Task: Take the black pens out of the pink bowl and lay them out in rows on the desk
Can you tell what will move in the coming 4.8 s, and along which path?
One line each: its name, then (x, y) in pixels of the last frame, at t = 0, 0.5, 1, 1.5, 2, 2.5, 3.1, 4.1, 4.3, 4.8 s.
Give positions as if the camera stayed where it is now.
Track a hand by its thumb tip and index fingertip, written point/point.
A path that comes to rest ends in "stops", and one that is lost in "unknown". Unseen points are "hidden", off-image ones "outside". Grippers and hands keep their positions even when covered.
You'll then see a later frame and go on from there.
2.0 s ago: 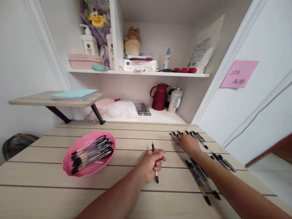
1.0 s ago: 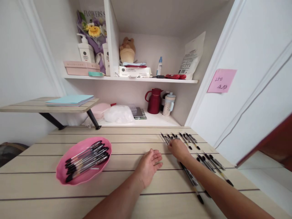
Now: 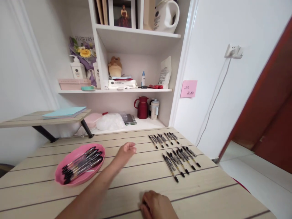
black pen: hidden hidden hidden hidden (137, 170) (134, 180) (132, 179) (132, 179) (133, 179) (130, 171)
right hand: (146, 206)/(144, 206) (147, 208)/(145, 213) (147, 215)/outside (146, 214)/outside (138, 155)/(138, 159) (148, 149)/(150, 155) (139, 155)/(138, 161) (138, 157)/(138, 161) (140, 156)/(139, 157) (139, 159)/(138, 160)

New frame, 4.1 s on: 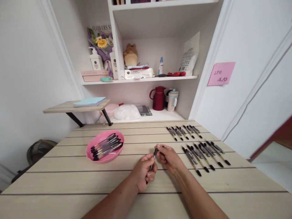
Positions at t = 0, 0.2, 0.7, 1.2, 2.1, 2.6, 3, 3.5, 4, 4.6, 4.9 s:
black pen: (152, 164) (153, 165) (150, 157) (150, 156) (140, 152) (143, 151) (143, 151) (144, 151) (144, 150) (151, 142) (164, 135)
clear and black pen cap: hidden hidden (161, 157) (158, 153) (146, 145) (158, 136) (164, 132) (164, 132) (164, 132) (164, 132) hidden
left hand: (156, 158)/(157, 156) (157, 159)/(158, 157) (159, 159)/(156, 159) (157, 159)/(156, 159) (147, 149)/(145, 151) (148, 150)/(149, 151) (148, 151)/(150, 152) (149, 151)/(150, 152) (146, 149)/(149, 151) (143, 146)/(147, 145) (145, 146)/(150, 147)
right hand: (158, 145)/(157, 149) (159, 144)/(158, 145) (157, 147)/(156, 148) (158, 144)/(157, 145) (150, 149)/(150, 153) unknown

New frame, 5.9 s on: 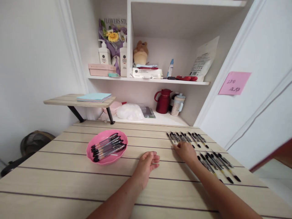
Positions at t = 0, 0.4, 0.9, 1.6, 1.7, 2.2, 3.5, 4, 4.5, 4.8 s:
left hand: (153, 153)/(156, 154) (153, 153)/(156, 154) (153, 153)/(156, 154) (153, 153)/(157, 155) (153, 153)/(157, 155) (154, 153)/(157, 155) (110, 145)/(111, 144) (108, 147)/(109, 147) (170, 172)/(168, 169) (171, 172)/(167, 170)
right hand: (175, 146)/(178, 150) (175, 144)/(177, 148) (177, 142)/(176, 143) (179, 144)/(177, 145) (179, 143)/(178, 145) (177, 142)/(177, 144) (189, 205)/(183, 202) (191, 206)/(185, 206) (180, 160)/(171, 163) (168, 155)/(165, 159)

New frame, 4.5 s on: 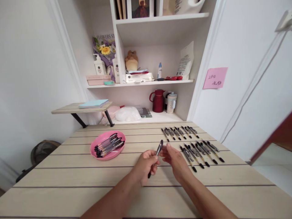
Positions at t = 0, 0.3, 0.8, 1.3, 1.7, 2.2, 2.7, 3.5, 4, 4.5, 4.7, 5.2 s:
black pen: (155, 159) (157, 160) (156, 160) (158, 163) (155, 163) (155, 162) (155, 163) (155, 163) (157, 164) (156, 166) stops
clear and black pen cap: (160, 146) (160, 148) (160, 147) (166, 143) (166, 155) (165, 153) (175, 149) (177, 150) stops
left hand: (158, 157)/(157, 156) (161, 158)/(158, 158) (160, 158)/(160, 157) (161, 161)/(162, 161) (159, 156)/(158, 159) (159, 157)/(157, 159) (160, 158)/(158, 160) (160, 158)/(158, 160) (163, 162)/(160, 161) (161, 159)/(160, 162) stops
right hand: (166, 147)/(161, 152) (158, 145)/(157, 150) (160, 143)/(156, 146) (167, 141)/(167, 142) (163, 143)/(164, 150) (161, 145)/(160, 149) (176, 150)/(173, 146) (179, 152)/(182, 154) (162, 149)/(165, 155) (162, 148)/(161, 153) (164, 147)/(161, 152) (162, 149)/(161, 152)

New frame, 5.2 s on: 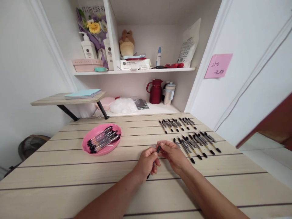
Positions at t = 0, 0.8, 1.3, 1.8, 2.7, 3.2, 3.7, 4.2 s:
black pen: (154, 161) (154, 162) (154, 161) (158, 159) (177, 151) (181, 153) stops
left hand: (159, 152)/(159, 156) (158, 153)/(160, 156) (158, 153)/(160, 156) (159, 151)/(160, 151) (162, 155)/(161, 153) (162, 157)/(162, 154) (113, 139)/(113, 138) unknown
right hand: (160, 143)/(159, 145) (178, 139)/(179, 138) (182, 151)/(186, 157) (167, 163)/(170, 171) (182, 157)/(183, 163) (182, 159)/(184, 163) (173, 175)/(176, 180) (173, 177)/(176, 182)

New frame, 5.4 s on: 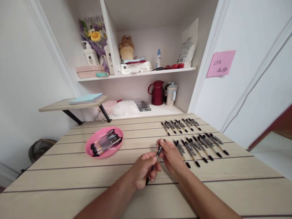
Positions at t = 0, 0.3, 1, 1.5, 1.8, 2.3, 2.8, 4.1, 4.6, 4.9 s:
black pen: (154, 164) (154, 168) (153, 166) (154, 166) (154, 169) (153, 169) (153, 169) (155, 169) (158, 166) (160, 164)
clear and black pen cap: (161, 147) (170, 141) (173, 148) (173, 146) stops
left hand: (158, 156)/(163, 157) (158, 159)/(162, 158) (157, 158)/(161, 156) (159, 160)/(162, 158) (160, 162)/(159, 159) (158, 158)/(161, 160) (158, 157)/(160, 159) (159, 160)/(163, 160) (159, 159)/(157, 155) (159, 158)/(158, 153)
right hand: (162, 139)/(159, 143) (172, 134)/(168, 133) (174, 151)/(175, 151) (172, 147)/(174, 150) (158, 147)/(161, 153) (159, 146)/(158, 150) (159, 146)/(158, 150) (181, 159)/(180, 161) (164, 178)/(166, 182) (169, 177)/(167, 177)

